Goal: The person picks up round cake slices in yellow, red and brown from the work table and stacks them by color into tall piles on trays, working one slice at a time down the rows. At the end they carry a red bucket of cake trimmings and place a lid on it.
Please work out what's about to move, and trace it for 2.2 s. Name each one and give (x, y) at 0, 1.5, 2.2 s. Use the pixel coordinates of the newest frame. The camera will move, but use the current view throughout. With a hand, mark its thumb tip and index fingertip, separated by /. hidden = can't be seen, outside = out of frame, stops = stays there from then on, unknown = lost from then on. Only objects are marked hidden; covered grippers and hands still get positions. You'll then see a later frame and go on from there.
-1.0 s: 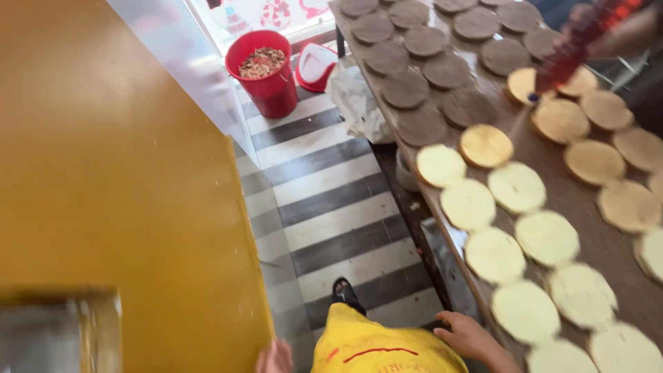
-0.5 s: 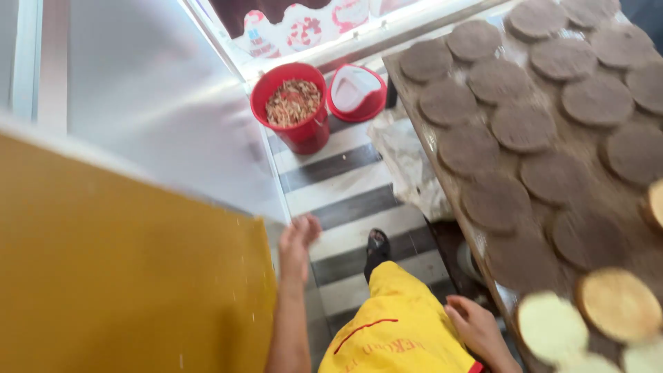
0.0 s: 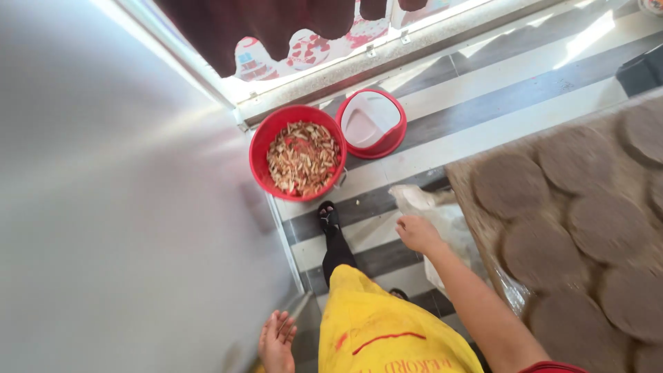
red and white swing-top lid: (370, 122) (452, 201) (359, 209)
left hand: (272, 317)/(278, 312) (322, 296)/(315, 302) (336, 277)/(338, 278)
right hand: (398, 229)/(400, 225) (437, 225)/(450, 218) (367, 274)/(364, 269)

